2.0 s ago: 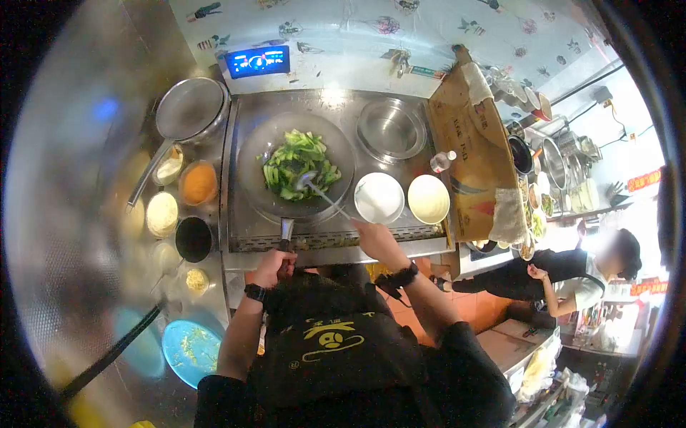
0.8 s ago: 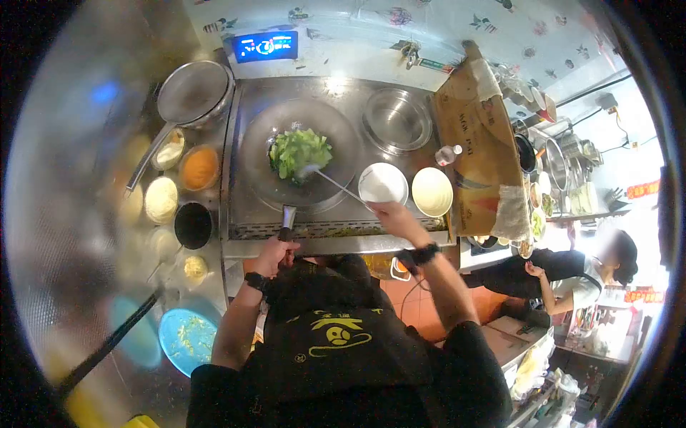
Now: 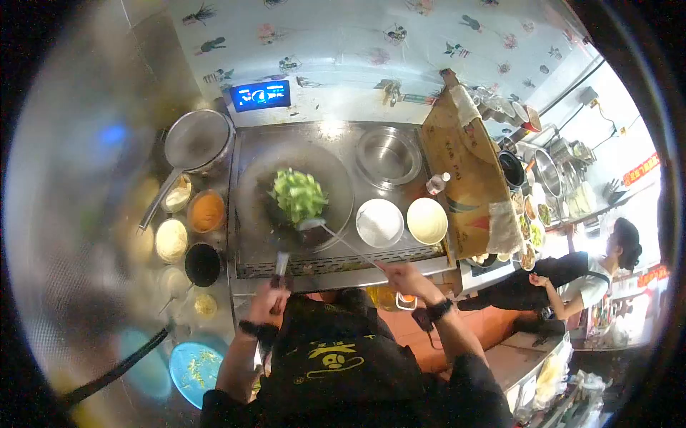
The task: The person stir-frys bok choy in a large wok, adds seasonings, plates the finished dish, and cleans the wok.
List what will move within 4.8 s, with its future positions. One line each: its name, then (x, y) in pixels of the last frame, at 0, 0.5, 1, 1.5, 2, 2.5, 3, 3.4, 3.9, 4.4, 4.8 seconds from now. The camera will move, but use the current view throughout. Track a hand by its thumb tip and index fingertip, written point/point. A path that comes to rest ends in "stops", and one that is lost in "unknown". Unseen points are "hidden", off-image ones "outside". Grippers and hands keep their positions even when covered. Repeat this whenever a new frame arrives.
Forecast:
large wok: (294, 196) (295, 193) (299, 195) (301, 189) (321, 186) (307, 188) (301, 192) (302, 191) (284, 199) (297, 195) (312, 196)
dark sauce bottle with gold cap: hidden hidden hidden hidden (481, 164) (518, 152) (572, 133) (475, 193) (372, 211) (408, 222) (564, 166)
left hand: (286, 293)/(284, 295) (287, 280)/(285, 287) (291, 286)/(283, 292) (275, 276)/(271, 281) (307, 267)/(306, 274) (299, 275)/(295, 277) (287, 278)/(285, 275) (302, 276)/(302, 282) (305, 276)/(304, 281) (308, 283)/(305, 285) (316, 293)/(310, 301)
right hand: (388, 272)/(378, 262) (380, 271)/(370, 259) (359, 270)/(351, 255) (536, 242)/(534, 225) (493, 177)/(495, 174) (479, 163)/(479, 154) (578, 138)/(598, 117) (472, 209)/(474, 188) (390, 216)/(391, 209) (400, 233)/(404, 222) (558, 157)/(560, 140)

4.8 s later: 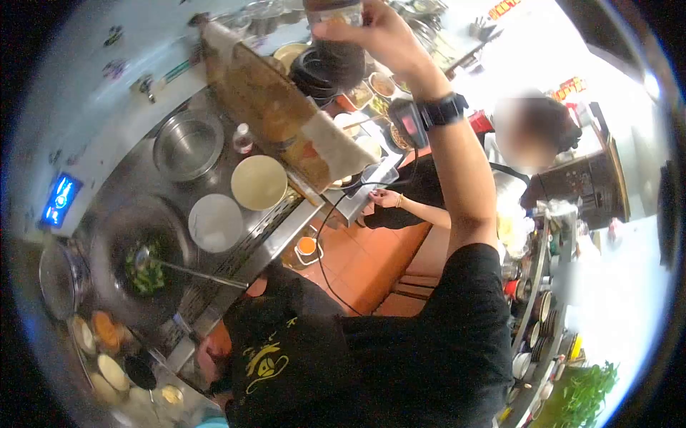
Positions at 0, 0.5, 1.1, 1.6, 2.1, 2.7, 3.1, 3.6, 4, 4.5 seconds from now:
large wok: (137, 265) (146, 253) (144, 253) (139, 259) (130, 269) stops
long metal ladle: (191, 272) (191, 272) (191, 272) (191, 272) (191, 272) (159, 264) (161, 262) (161, 284) (154, 277) (165, 268)
chopped bok choy: (144, 270) (144, 270) (144, 270) (144, 270) (144, 270) (131, 260) (130, 261) (139, 264) (139, 268) (134, 265)
dark sauce bottle with gold cap: (338, 34) (289, 56) (270, 85) hidden hidden hidden hidden hidden hidden hidden
left hand: (208, 340)/(210, 350) (210, 313)/(211, 321) (201, 298)/(203, 304) (204, 341)/(207, 347) (199, 340)/(199, 343) (188, 338)/(189, 343) (194, 344)/(193, 345) (188, 335)/(189, 338) stops
right hand: (321, 26)/outside (283, 75)/(286, 61) (269, 102)/(263, 87) (330, 49)/(324, 38) (222, 297)/(217, 278) (200, 289)/(185, 277) (197, 281)/(181, 269) (199, 292)/(183, 284) (193, 287)/(180, 279) (206, 285)/(190, 274)

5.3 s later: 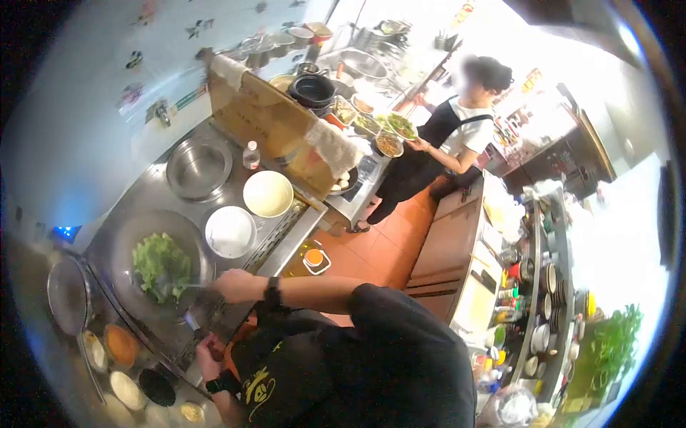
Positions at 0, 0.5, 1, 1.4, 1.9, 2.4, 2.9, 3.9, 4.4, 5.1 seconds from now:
large wok: (159, 260) (158, 264) (157, 264) (167, 269) (155, 286) (159, 280) (157, 258) (156, 256) (145, 276) (158, 260)
long metal ladle: (191, 286) (185, 270) (199, 271) (209, 279) (206, 281) (208, 271) stops
chopped bok choy: (161, 265) (166, 270) (162, 265) (162, 260) (146, 257) (143, 253) (160, 265) stops
small clear bottle with white cap: (251, 156) (251, 156) (251, 156) (251, 156) (251, 156) (251, 156) (251, 156) (199, 191) (215, 217) (242, 163)
left hand: (211, 333)/(212, 341) (206, 331)/(209, 339) (204, 332)/(207, 337) (227, 351)/(229, 351) (226, 371)/(221, 369) (221, 365)/(218, 365) (210, 340)/(208, 339) (213, 337)/(214, 347) (213, 332)/(210, 333) (212, 332)/(212, 341)
right hand: (232, 292)/(216, 285) (215, 287)/(202, 277) (235, 288)/(226, 280) (260, 284)/(245, 279) (269, 283)/(252, 277) (272, 287)/(251, 279) (231, 279)/(231, 277) (215, 202)/(205, 176) (227, 214)/(230, 212) (239, 177)/(254, 161)

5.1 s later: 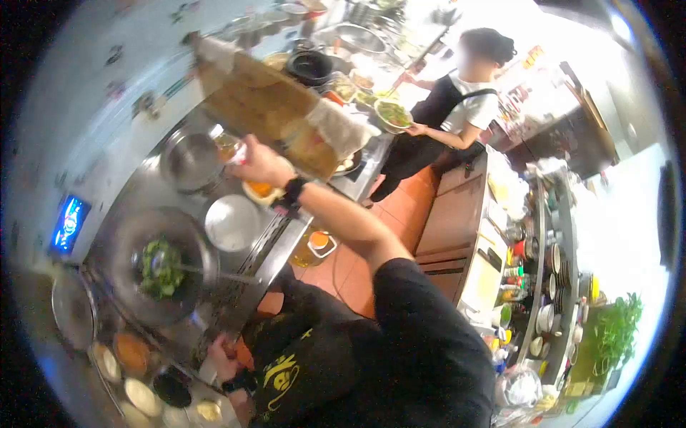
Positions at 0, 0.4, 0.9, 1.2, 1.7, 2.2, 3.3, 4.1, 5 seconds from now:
large wok: (158, 267) (155, 261) (157, 264) (157, 267) (148, 280) (149, 282) (155, 302) (155, 286) (181, 227)
long metal ladle: (209, 273) (209, 273) (209, 273) (197, 274) (196, 280) (181, 289) (202, 290) (193, 276) (217, 200)
chopped bok choy: (161, 269) (161, 269) (161, 269) (161, 269) (155, 278) (152, 271) (139, 279) (138, 265) (206, 229)
small clear bottle with white cap: (235, 154) (240, 120) (242, 142) stops
left hand: (222, 334)/(224, 343) (221, 342)/(224, 348) (212, 344)/(223, 344) (219, 334)/(224, 341) (219, 335)/(221, 336) (220, 335)/(222, 340) (233, 379)/(234, 383) (235, 366)/(233, 368) (256, 320)/(245, 319)
right hand: (232, 171)/(247, 151) (232, 133)/(237, 127) (240, 163)/(249, 157) (223, 281)/(228, 281) (243, 280)/(226, 275) (219, 298)/(207, 293) (259, 294)/(242, 288) (257, 285)/(233, 281) (274, 219)/(257, 212)

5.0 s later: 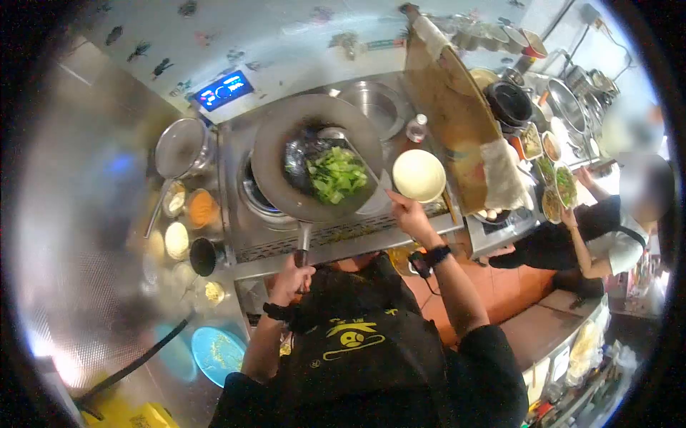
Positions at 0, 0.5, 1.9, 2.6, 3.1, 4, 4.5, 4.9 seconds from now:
large wok: (316, 158) (320, 146) (316, 135) (313, 134) (295, 139) (280, 173) stops
long metal ladle: (361, 159) (379, 178) (370, 180) (406, 209) (409, 205) (302, 213) stops
chopped bok choy: (336, 174) (338, 171) (365, 190) (365, 190) (365, 190) (365, 190) (363, 187) (365, 198)
white serving bowl: (377, 196) (377, 196) (377, 196) (377, 196) (377, 196) (377, 196) (364, 186) (367, 198)
left hand: (313, 270)/(306, 263) (315, 258)/(309, 249) (317, 252)/(307, 243) (322, 248)/(313, 243) (310, 247)/(303, 243) (267, 256)/(272, 257) (241, 277)/(250, 273) (246, 286)/(254, 284)
right hand: (396, 210)/(386, 194) (410, 216)/(402, 202) (407, 231)/(399, 212) (437, 249)/(430, 229) (440, 252)/(434, 235) (340, 235)/(343, 227) (372, 219)/(376, 209) (380, 220)/(382, 218)

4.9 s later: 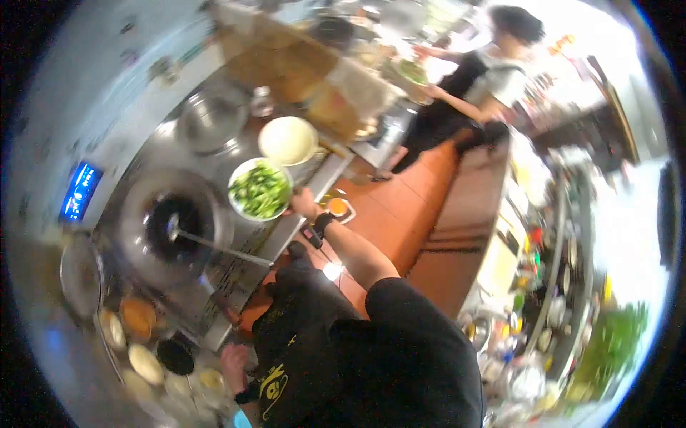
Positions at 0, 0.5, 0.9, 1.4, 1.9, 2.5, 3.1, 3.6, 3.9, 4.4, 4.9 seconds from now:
chopped bok choy: (259, 190) (411, 168) (435, 146) (441, 139) (407, 115) (406, 116) (406, 116) (406, 116) (406, 116) hidden hidden
white serving bowl: (260, 189) (411, 167) (435, 145) (441, 139) (407, 115) (406, 115) (406, 115) (406, 115) (406, 115) hidden hidden
pale yellow water scoop: (287, 141) (287, 141) (287, 141) (287, 141) (287, 141) (287, 141) (287, 141) (277, 144) (227, 123) (211, 116) (208, 121)
clear rectangular plastic container: hidden (394, 114) (394, 114) (402, 113) (369, 98) (376, 92) (376, 92) hidden hidden hidden hidden
left hand: (231, 349)/(234, 341) (286, 321)/(286, 327) (379, 179)/(378, 184) (397, 127)/(399, 132) (373, 112)/(378, 117) (385, 105)/(385, 114) (297, 297)/(312, 306) (269, 359)/(282, 362) (275, 346)/(282, 345) (294, 354)/(298, 355) (301, 353)/(300, 354)
right hand: (284, 199)/(285, 197) (426, 185)/(419, 185) (448, 160)/(443, 161) (454, 152)/(450, 153) (422, 127)/(417, 125) (425, 121)/(416, 122) (341, 162)/(340, 175) (294, 159)/(290, 162) (254, 122)/(255, 132) (219, 108)/(223, 107) (230, 121)/(232, 121)

